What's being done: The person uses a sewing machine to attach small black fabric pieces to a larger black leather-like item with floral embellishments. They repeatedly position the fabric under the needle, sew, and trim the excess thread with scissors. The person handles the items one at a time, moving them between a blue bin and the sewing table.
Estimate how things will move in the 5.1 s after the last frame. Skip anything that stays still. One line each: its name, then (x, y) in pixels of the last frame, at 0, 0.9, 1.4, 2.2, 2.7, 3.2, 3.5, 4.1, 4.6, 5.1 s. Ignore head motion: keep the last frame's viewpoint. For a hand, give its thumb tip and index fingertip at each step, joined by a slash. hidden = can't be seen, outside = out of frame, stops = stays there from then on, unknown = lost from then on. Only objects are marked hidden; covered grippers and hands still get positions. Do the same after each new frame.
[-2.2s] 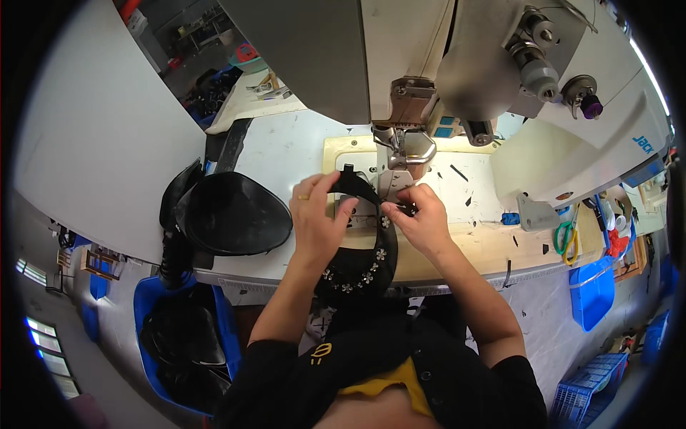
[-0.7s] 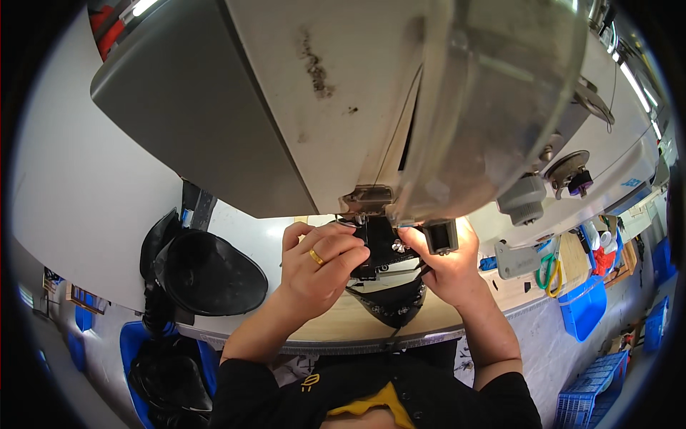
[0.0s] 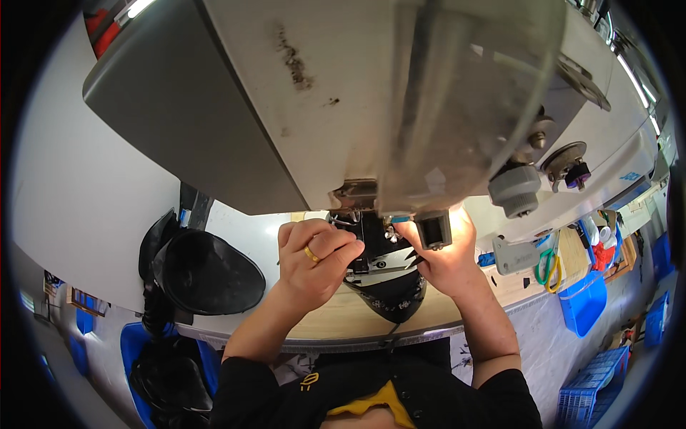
black leather shoe upper with flower studs: (384, 270) (389, 265) (386, 262) (370, 253) (367, 247) (366, 242) (354, 243) stops
small black thread snips: (414, 258) (415, 234) (416, 225) (453, 238) (434, 250) (412, 263) (399, 270) (396, 258) (394, 261) (411, 267)
left hand: (348, 254)/(360, 245) (356, 244)/(359, 239) (359, 235)/(356, 228) (331, 212)/(332, 194) (337, 214)/(341, 207) (343, 211)/(341, 203) (343, 214)/(343, 205) (342, 214)/(342, 205) (325, 210)/(325, 201) (314, 222)/(321, 215)
right hand: (418, 246)/(399, 221) (418, 235)/(403, 218) (419, 222)/(411, 211) (444, 222)/(445, 209) (655, 179)/(648, 172) (670, 194)/(661, 182) (387, 253)/(385, 235) (389, 247)/(372, 220) (393, 253)/(373, 217) (407, 252)/(394, 229)

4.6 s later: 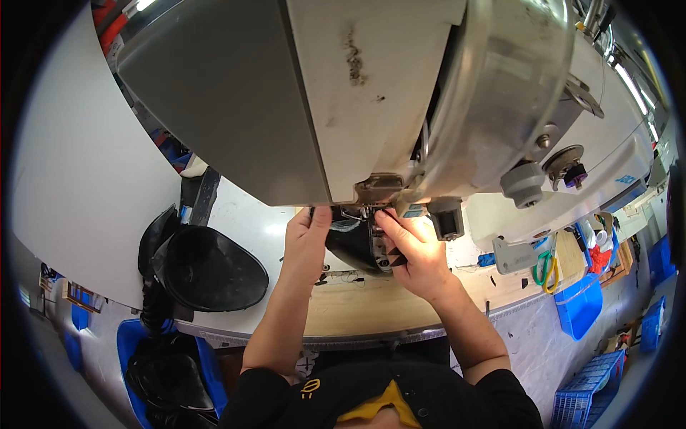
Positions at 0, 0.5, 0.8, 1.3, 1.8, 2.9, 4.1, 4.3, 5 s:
black leather shoe upper with flower studs: (356, 240) (358, 242) (380, 240) (375, 235) (382, 235) (373, 227) (365, 216) (305, 237) (202, 270)
small black thread snips: (398, 258) (414, 265) hidden hidden hidden (403, 258) (411, 229) (423, 228) (411, 275)
left hand: (330, 208)/(330, 200) (318, 220)/(327, 213) (352, 263)/(361, 256) (345, 260)/(369, 251) (348, 261)/(370, 254) (353, 246)/(366, 237) (340, 215)/(339, 216) (334, 205)/(335, 205) (165, 262)/(154, 256)
right hand: (396, 251)/(378, 215) (409, 251)/(398, 228) (543, 246)/(541, 234) (645, 183)/(636, 178) (667, 178)/(666, 173) (406, 251)/(395, 227) (415, 220)/(400, 204) (424, 227)/(412, 209) (411, 272)/(402, 262)

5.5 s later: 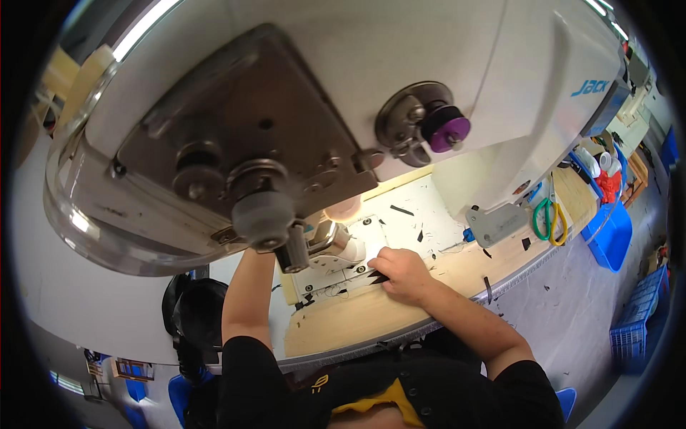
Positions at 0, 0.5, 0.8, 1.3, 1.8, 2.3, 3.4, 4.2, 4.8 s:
black leather shoe upper with flower studs: hidden hidden hidden (279, 288) (364, 318) (351, 307) (347, 309) (347, 282) (346, 287)
small black thread snips: (379, 277) (377, 274) (385, 268) (321, 331) (378, 297) (389, 290) (406, 305) (365, 271) (362, 275)
left hand: (282, 224)/(281, 205) (288, 228)/(290, 212) (284, 223)/(281, 217) (292, 319)/(282, 301) (323, 312)/(319, 288) (325, 307)/(330, 303) (329, 309)/(335, 308) (310, 273)/(315, 269) (309, 278)/(315, 274)
right hand: (385, 277)/(374, 267) (382, 277)/(376, 266) (390, 268)/(379, 258) (304, 312)/(285, 287) (369, 292)/(345, 280) (385, 319)/(364, 280) (372, 319)/(375, 286) (376, 254)/(336, 240) (371, 257)/(339, 245)

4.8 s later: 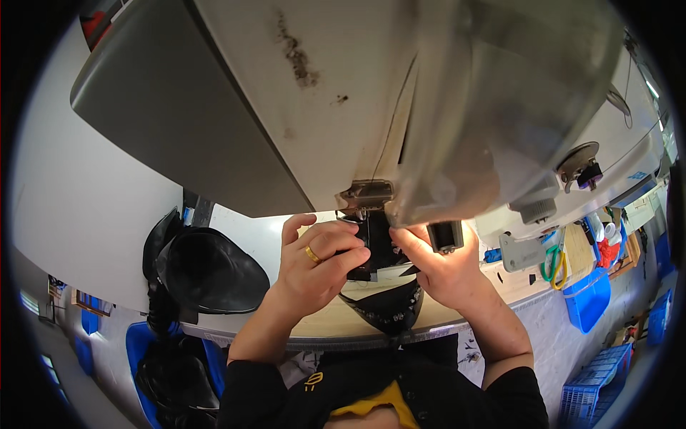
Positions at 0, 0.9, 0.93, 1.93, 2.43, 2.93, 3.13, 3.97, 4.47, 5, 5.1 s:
black leather shoe upper with flower studs: (382, 277) (386, 273) (386, 273) (389, 270) (381, 265) (374, 263) (352, 243) (349, 241) (381, 239) stops
small black thread snips: (409, 268) (411, 241) (410, 241) hidden hidden hidden (409, 249) (399, 241) (526, 264) (571, 261) (580, 261)
left hand: (348, 259)/(365, 256) (355, 250)/(366, 244) (355, 250)/(365, 245) (363, 235)/(361, 227) (331, 199)/(331, 189) (348, 181)/(350, 167) (328, 212)/(322, 205) (307, 214)/(295, 198) (350, 260)/(358, 258) (341, 264)/(363, 257) (342, 264)/(364, 257)
right hand: (419, 253)/(397, 233) (426, 236)/(398, 211) (425, 237)/(398, 211) (410, 215)/(406, 202) (415, 215)/(405, 202) (419, 215)/(413, 203) (396, 244)/(384, 218) (387, 240)/(384, 226) (514, 234)/(515, 223) (653, 178)/(642, 174) (660, 169)/(650, 164)

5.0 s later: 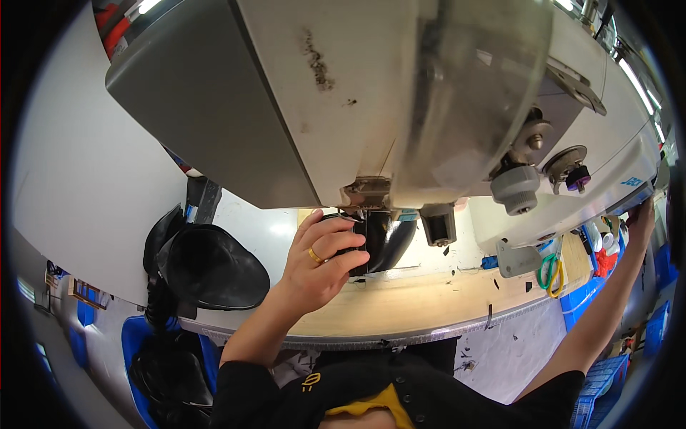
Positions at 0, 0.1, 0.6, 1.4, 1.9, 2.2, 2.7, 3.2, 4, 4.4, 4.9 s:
black leather shoe upper with flower studs: (377, 240) (380, 242) (387, 241) (379, 232) (377, 224) (375, 222) (275, 251) (219, 266) (216, 237) (207, 239) (207, 239)
black leather shoe upper with flower studs: hidden hidden hidden hidden hidden hidden hidden hidden (398, 116) (398, 116) (413, 113)
small black thread snips: (567, 267) (575, 267) (614, 263) (412, 263) (412, 247) (413, 237) (430, 232) (431, 255) (444, 244) hidden hidden
stack of black leather uppers: (204, 270) (204, 270) (204, 270) (204, 270) (204, 270) (204, 270) (204, 270) (204, 270) (207, 250) stops
left hand: (342, 264)/(363, 257) (343, 264)/(365, 257) (352, 263)/(370, 258) (358, 253)/(371, 246) (354, 242)/(363, 234) (352, 234)/(359, 232) (333, 202)/(333, 201) (181, 269)/(176, 264) (175, 241)/(163, 227) (300, 244)/(295, 221) (310, 271)/(313, 253)
right hand: (653, 189)/(641, 186) (659, 180)/(650, 175) (599, 221)/(604, 207) (420, 249)/(397, 220) (421, 242)/(400, 213) (421, 232)/(404, 215) (426, 226)/(419, 214) (429, 251)/(419, 240) (436, 241)/(431, 237) (396, 127)/(397, 126) (407, 128)/(406, 128)

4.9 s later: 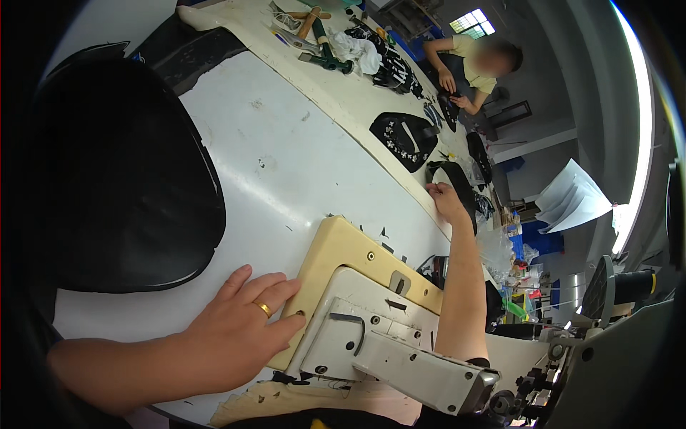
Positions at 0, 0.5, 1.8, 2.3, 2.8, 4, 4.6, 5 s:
black leather shoe upper with flower studs: (454, 188) (454, 192) (395, 323) (473, 419) outside outside outside outside
small black thread snips: hidden hidden (466, 360) outside outside outside outside outside
left hand: (280, 346)/(297, 322) (284, 349)/(299, 321) (299, 353)/(358, 336) (382, 370)/(438, 368) outside outside outside (425, 418)/(453, 428)
right hand: (432, 190)/(428, 187) (425, 191)/(425, 193) (458, 347)/(451, 337) (410, 423)/(459, 409) outside outside outside (461, 407)/(481, 405)

